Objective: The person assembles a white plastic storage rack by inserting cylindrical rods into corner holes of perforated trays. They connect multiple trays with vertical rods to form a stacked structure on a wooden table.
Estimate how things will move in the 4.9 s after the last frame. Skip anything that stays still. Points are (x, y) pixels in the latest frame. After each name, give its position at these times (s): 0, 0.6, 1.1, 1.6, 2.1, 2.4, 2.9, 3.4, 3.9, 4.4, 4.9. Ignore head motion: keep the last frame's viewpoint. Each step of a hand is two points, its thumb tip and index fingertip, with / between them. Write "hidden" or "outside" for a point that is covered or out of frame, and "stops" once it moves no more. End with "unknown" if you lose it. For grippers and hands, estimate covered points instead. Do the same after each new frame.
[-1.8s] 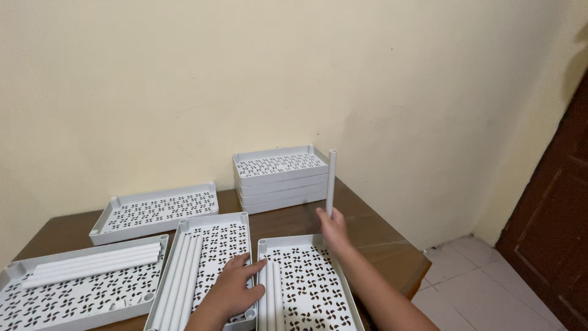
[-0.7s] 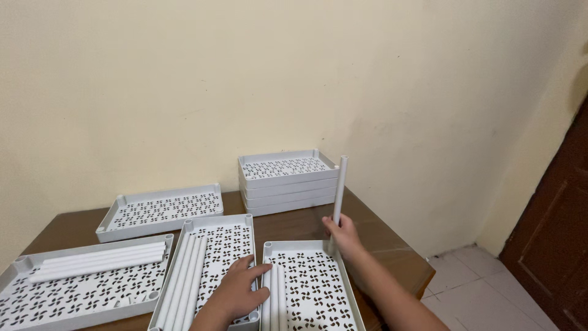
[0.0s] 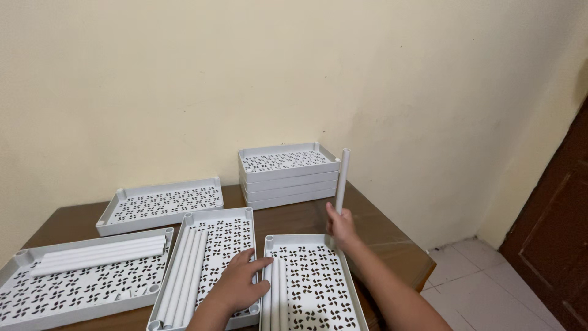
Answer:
white plastic rod: (340, 195) (340, 195) (343, 195) (349, 196) (349, 194) (352, 193) (351, 188) (341, 191) (337, 194) (333, 194) (329, 191)
right hand: (330, 204)/(336, 221) (325, 215)/(330, 219) (329, 216)/(327, 223) (326, 216)/(331, 230) (327, 215)/(327, 220) (328, 208)/(331, 222) (326, 208)/(338, 215) (327, 206)/(327, 215) (326, 206)/(333, 218) (325, 206)/(333, 218) (322, 206)/(321, 213)

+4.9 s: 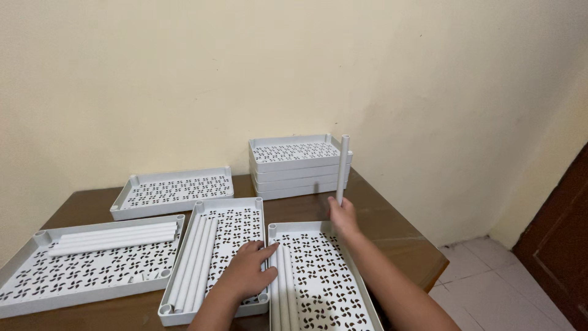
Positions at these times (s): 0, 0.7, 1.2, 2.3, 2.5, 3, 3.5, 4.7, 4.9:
white plastic rod: (341, 181) (311, 203) (310, 279) (308, 231) stops
white perforated plastic tray: (319, 277) (319, 277) (319, 277) (318, 244) (319, 230) (321, 234) (324, 224) (319, 213) (319, 213)
left hand: (271, 270)/(274, 246) (272, 269)/(273, 245) (273, 268)/(273, 245) (278, 266)/(269, 240) (276, 272)/(270, 241) (271, 267)/(267, 239) (271, 268)/(267, 239) (243, 253)/(233, 240) (235, 312)/(230, 292)
right hand: (331, 198)/(330, 205) (313, 218)/(315, 231) (314, 290)/(312, 262) (309, 301)/(315, 291) (300, 277)/(306, 266) (336, 291)/(325, 276) (309, 268)/(301, 258) (266, 244)/(265, 225) (256, 245)/(258, 228)

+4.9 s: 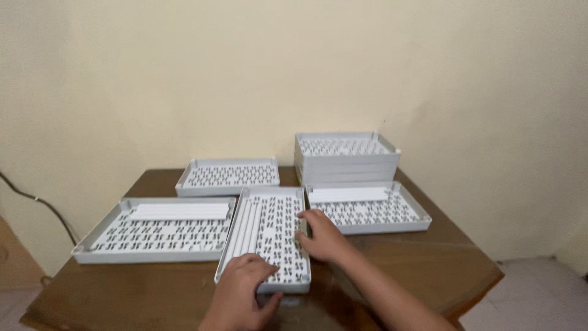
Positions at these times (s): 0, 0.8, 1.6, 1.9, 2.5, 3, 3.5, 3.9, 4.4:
white perforated plastic tray: (267, 234) (264, 231) (303, 226) (325, 224) (351, 210) (338, 209) (319, 208) (321, 203) (322, 200)
left hand: (277, 289)/(273, 270) (263, 291)/(273, 289) (266, 284)/(276, 278) (283, 259)/(290, 253) (301, 223)/(292, 210) (303, 222)/(288, 207) (270, 214)/(259, 203) (274, 212)/(260, 200) (281, 219)/(267, 203)
right hand: (297, 232)/(300, 216) (297, 240)/(299, 208) (363, 196)/(375, 183) (386, 203)/(399, 195) (409, 206)/(422, 201) (390, 205)/(405, 203) (381, 210)/(383, 215) (381, 210)/(385, 209) (382, 207)/(384, 199)

